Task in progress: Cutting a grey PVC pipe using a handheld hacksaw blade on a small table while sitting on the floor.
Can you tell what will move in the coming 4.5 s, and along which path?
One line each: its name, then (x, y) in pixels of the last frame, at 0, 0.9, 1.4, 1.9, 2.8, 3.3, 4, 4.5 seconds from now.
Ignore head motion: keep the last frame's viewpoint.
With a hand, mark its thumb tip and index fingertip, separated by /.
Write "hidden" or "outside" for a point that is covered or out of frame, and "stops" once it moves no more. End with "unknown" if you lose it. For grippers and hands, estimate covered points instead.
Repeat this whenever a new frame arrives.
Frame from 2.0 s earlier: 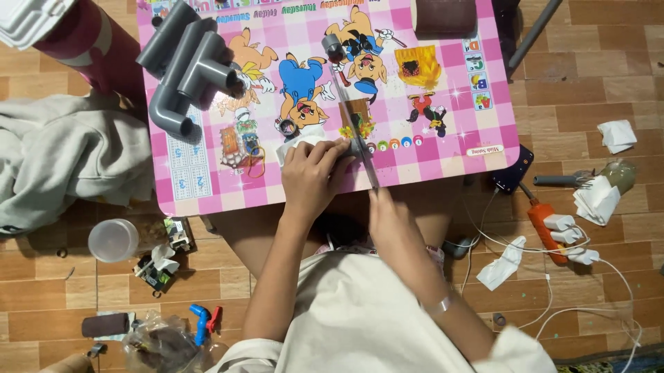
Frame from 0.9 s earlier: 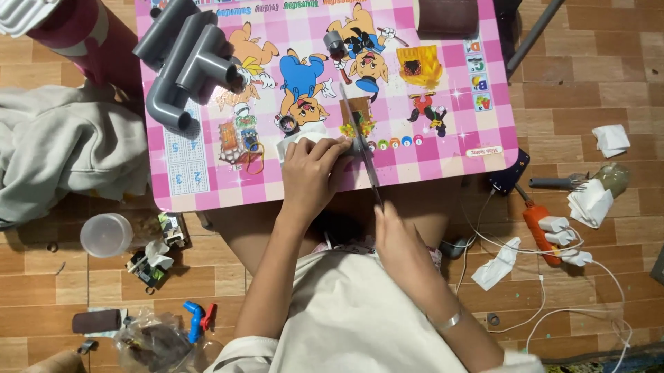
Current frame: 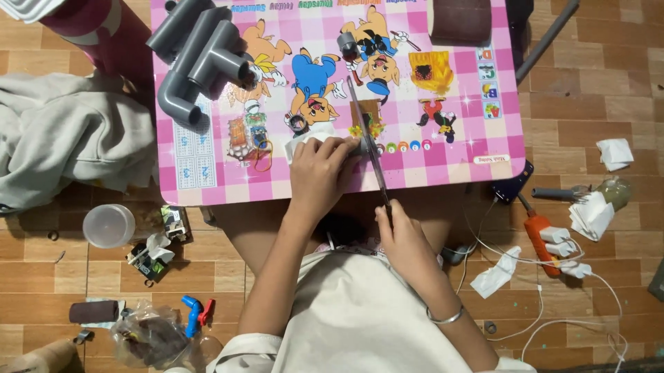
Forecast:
straight grey PVC pipe: (335, 152) (335, 170) (335, 170) (335, 170) (335, 169) (337, 172) (338, 173) (338, 167)
right hand: (379, 210)/(379, 213) (386, 220)/(386, 219) (385, 224)/(384, 222) (388, 227)/(386, 223) (392, 225)/(392, 226) (383, 214)/(388, 218) (380, 209)/(381, 213) (387, 222)/(393, 224)

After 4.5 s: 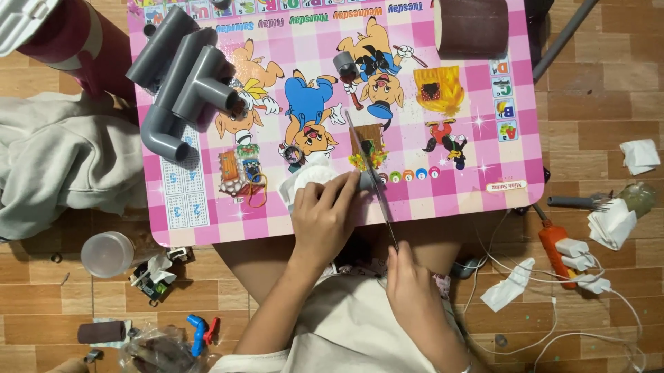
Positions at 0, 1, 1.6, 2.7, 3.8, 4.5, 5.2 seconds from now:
handheld hacksaw blade: (375, 185) (372, 173) (384, 198) (372, 158) (371, 165) (378, 185) (382, 186)
right hand: (390, 254)/(396, 256) (386, 245)/(391, 236) (393, 261)/(396, 259) (382, 227)/(383, 230) (386, 227)/(384, 237) (389, 247)/(386, 253) (393, 251)/(386, 260)

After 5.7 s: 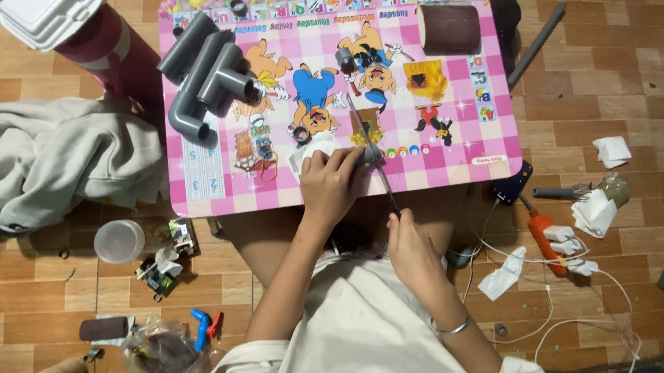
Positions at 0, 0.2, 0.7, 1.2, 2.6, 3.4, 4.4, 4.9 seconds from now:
handheld hacksaw blade: (377, 164) (385, 182) (379, 170) (388, 189) (380, 175) (383, 188) (388, 153) (387, 145)
left hand: (362, 159)/(362, 144) (362, 158)/(360, 143) (363, 160)/(362, 146) (363, 161)/(363, 145) (363, 171)/(362, 157) (361, 170)/(359, 158) (383, 209)/(388, 194) (383, 212)/(391, 199)
right hand: (393, 217)/(400, 216) (397, 233)/(401, 240) (392, 225)/(395, 230) (400, 238)/(399, 248) (395, 222)/(396, 243) (394, 232)/(396, 245) (415, 203)/(415, 215) (414, 199)/(414, 214)

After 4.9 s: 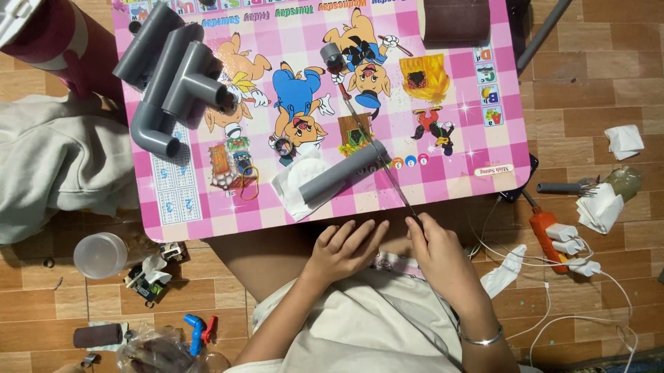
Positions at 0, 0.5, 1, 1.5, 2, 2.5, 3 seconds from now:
left hand: (376, 238)/(385, 226) (377, 227)/(383, 208) (380, 230)/(384, 209) (380, 222)/(381, 205) (378, 220)/(378, 200) (374, 222)/(378, 199) (347, 241)/(346, 231)
right hand: (410, 224)/(410, 237) (412, 223)/(412, 233) (414, 218)/(411, 221) (409, 216)/(413, 227) (410, 215)/(412, 221) (406, 216)/(408, 219) (410, 221)/(409, 225)

